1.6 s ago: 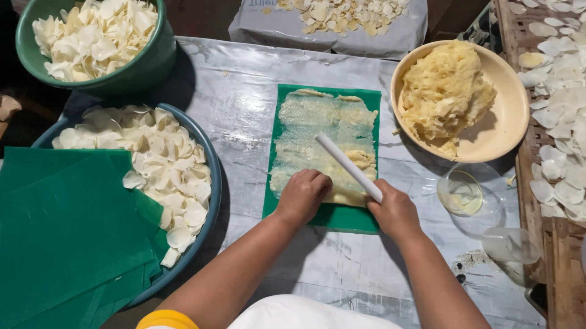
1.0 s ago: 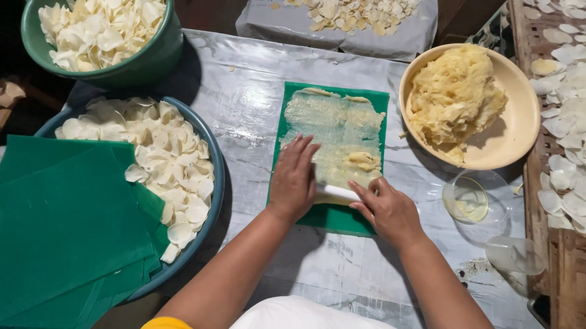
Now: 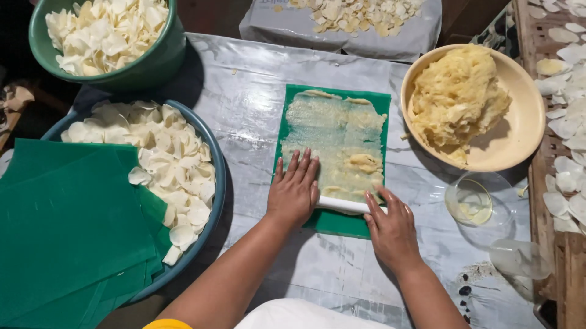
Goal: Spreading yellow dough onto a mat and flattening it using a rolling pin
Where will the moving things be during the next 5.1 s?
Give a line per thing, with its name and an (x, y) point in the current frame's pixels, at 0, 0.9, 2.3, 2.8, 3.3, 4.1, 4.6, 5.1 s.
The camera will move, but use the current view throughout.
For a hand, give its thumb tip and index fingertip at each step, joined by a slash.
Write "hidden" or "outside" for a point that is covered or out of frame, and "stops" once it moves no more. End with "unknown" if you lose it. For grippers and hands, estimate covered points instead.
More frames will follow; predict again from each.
white rolling pin: (343, 205) (339, 203) (338, 247) (329, 199) (337, 172) (363, 170) (393, 187) (372, 235)
green plastic mat: (332, 158) (332, 158) (332, 158) (332, 158) (332, 158) (332, 158) (341, 157) (334, 186)
flattened sheet of yellow dough: (334, 152) (334, 151) (332, 160) (332, 162) (338, 140) (337, 162) (344, 153) (336, 184)
left hand: (317, 184)/(318, 159) (307, 178)/(302, 144) (307, 241)/(315, 232) (299, 199)/(316, 180) (323, 161)/(323, 139) (308, 235)/(314, 226) (287, 213)/(278, 190) (262, 245)/(269, 235)
right hand: (365, 216)/(366, 192) (365, 192)/(375, 177) (358, 236)/(356, 234) (350, 217)/(356, 186) (341, 179)/(340, 159) (390, 199)/(388, 178) (388, 223)/(396, 217) (372, 269)/(378, 268)

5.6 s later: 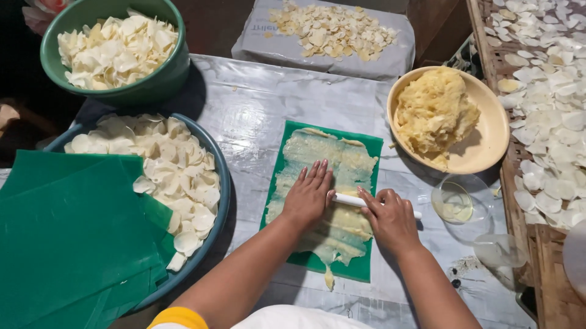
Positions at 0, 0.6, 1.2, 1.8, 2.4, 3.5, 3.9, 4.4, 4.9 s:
white rolling pin: (368, 204) (362, 198) (358, 197) (365, 185) (370, 200) (366, 195) (360, 201) (363, 184) (360, 166)
left hand: (334, 191)/(331, 172) (333, 168)/(330, 142) (331, 166)/(328, 142) (336, 152)/(328, 130) (336, 170)/(335, 144) (330, 172)/(329, 149) (333, 184)/(333, 161) (326, 178)/(328, 155) (332, 170)/(327, 146)
right hand: (362, 209)/(359, 191) (356, 185)/(374, 163) (372, 211)/(372, 197) (365, 193)/(370, 172) (366, 213)/(370, 189) (369, 192)/(368, 179) (382, 216)/(373, 199) (369, 204)/(371, 183) (350, 186)/(361, 160)

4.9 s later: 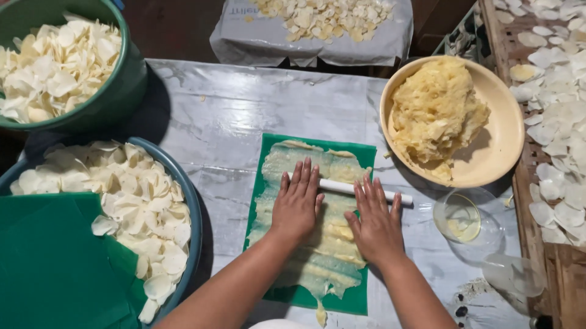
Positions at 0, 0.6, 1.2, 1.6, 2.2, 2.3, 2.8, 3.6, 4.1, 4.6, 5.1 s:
white rolling pin: (355, 189) (344, 198) (339, 179) (341, 185) (336, 186) (335, 181) (329, 168) (326, 156) (320, 156) (306, 190) (306, 178)
flattened sheet of yellow dough: (312, 218) (316, 222) (321, 227) (320, 224) (319, 228) (320, 230) (320, 227) (319, 228) (316, 234) (312, 231) (316, 223)
left hand: (324, 195)/(317, 167) (319, 189)/(314, 163) (307, 155)/(298, 132) (306, 171)/(297, 147) (309, 166)/(297, 144) (309, 151)/(297, 132) (309, 161)/(297, 137) (304, 126)/(293, 106) (297, 121)/(281, 104) (268, 186)/(260, 159) (276, 144)/(265, 126)
right hand: (345, 212)/(356, 182) (361, 205)/(360, 192) (340, 172)/(348, 149) (339, 189)/(352, 161) (336, 180)/(348, 157) (335, 165)/(345, 144) (330, 170)/(341, 143) (327, 142)/(349, 121) (322, 141)/(336, 128) (325, 202)/(314, 187) (314, 163)/(323, 140)

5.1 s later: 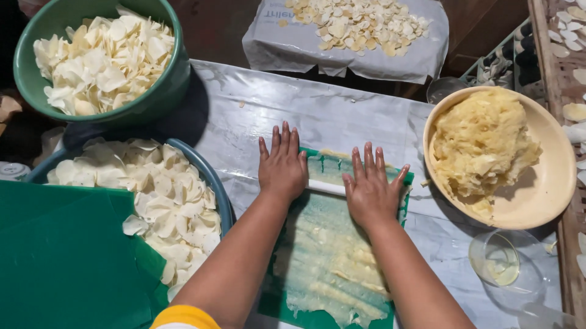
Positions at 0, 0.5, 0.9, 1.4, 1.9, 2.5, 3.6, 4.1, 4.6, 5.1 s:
white rolling pin: (333, 188) (332, 185) (330, 184) (325, 167) (325, 169) (320, 192) (315, 229) (321, 210) (387, 254) (377, 234)
flattened sheet of yellow dough: (341, 237) (341, 239) (342, 244) (339, 240) (340, 241) (338, 239) (340, 237) (344, 240) (342, 233) (343, 221)
left hand: (306, 151)/(295, 131) (307, 162)/(295, 143) (309, 157)/(297, 135) (310, 115)/(296, 99) (310, 119)/(295, 104) (294, 167)/(282, 146) (289, 202)/(274, 179) (295, 165)/(279, 144) (341, 220)/(332, 191) (354, 187)/(340, 162)
right hand: (344, 174)/(355, 151) (340, 189)/(350, 165) (341, 182)/(351, 159) (340, 137)/(356, 117) (339, 144)/(354, 124) (338, 192)/(346, 172) (322, 230)/(341, 203) (318, 195)/(333, 168) (388, 261)/(380, 238) (385, 214)/(399, 191)

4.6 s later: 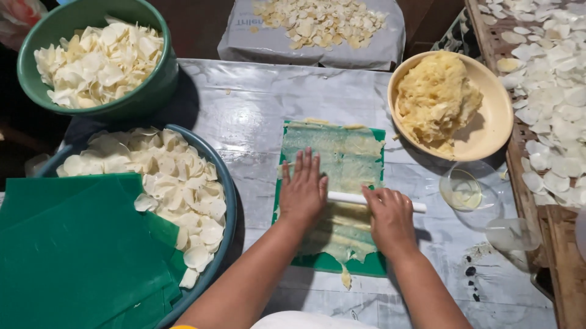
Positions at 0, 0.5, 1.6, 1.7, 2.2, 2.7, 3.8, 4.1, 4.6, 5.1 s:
white rolling pin: (370, 201) (361, 190) (361, 185) (359, 178) (355, 171) (336, 176) (325, 167) (322, 152) (334, 174) (338, 145)
left hand: (328, 176)/(317, 155) (336, 151)/(322, 134) (336, 158)/(323, 138) (336, 145)/(321, 125) (335, 139)/(321, 119) (322, 165)/(310, 146) (311, 145)/(299, 126) (307, 116)/(291, 101) (326, 161)/(313, 137) (334, 105)/(317, 91)
right hand: (373, 209)/(363, 191) (365, 171)/(375, 152) (373, 181)/(385, 164) (372, 164)/(383, 147) (367, 156)/(382, 135) (356, 188)/(355, 166) (337, 173)/(352, 151) (330, 132)/(344, 111) (370, 191)/(359, 167) (347, 131)/(356, 111)

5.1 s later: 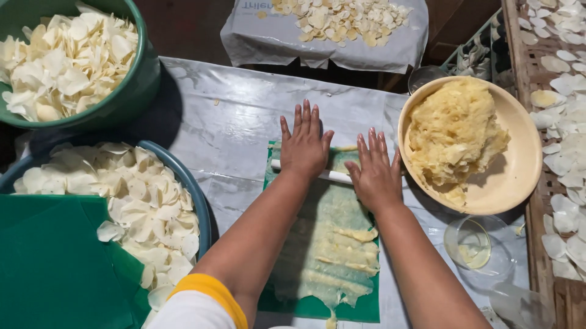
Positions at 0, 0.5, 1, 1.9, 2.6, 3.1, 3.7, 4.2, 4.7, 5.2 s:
white rolling pin: (333, 175) (337, 178) (335, 179) (335, 159) (328, 166) (325, 175) (327, 198) (337, 224) (346, 226) (339, 244)
left hand: (334, 130)/(315, 109) (331, 145)/(317, 123) (329, 160)/(319, 137) (335, 127)/(321, 105) (325, 138)/(309, 116) (319, 164)/(308, 139) (302, 182)/(293, 157) (315, 203)/(313, 172) (324, 189)/(312, 160) (316, 243)/(315, 214)
right hand: (346, 162)/(359, 137) (337, 172)/(347, 145) (356, 194)/(362, 170) (342, 135)/(358, 116) (336, 143)/(358, 125) (336, 182)/(362, 155) (359, 200)/(363, 186) (373, 238)/(367, 216) (363, 210)/(379, 186) (377, 226)/(374, 214)

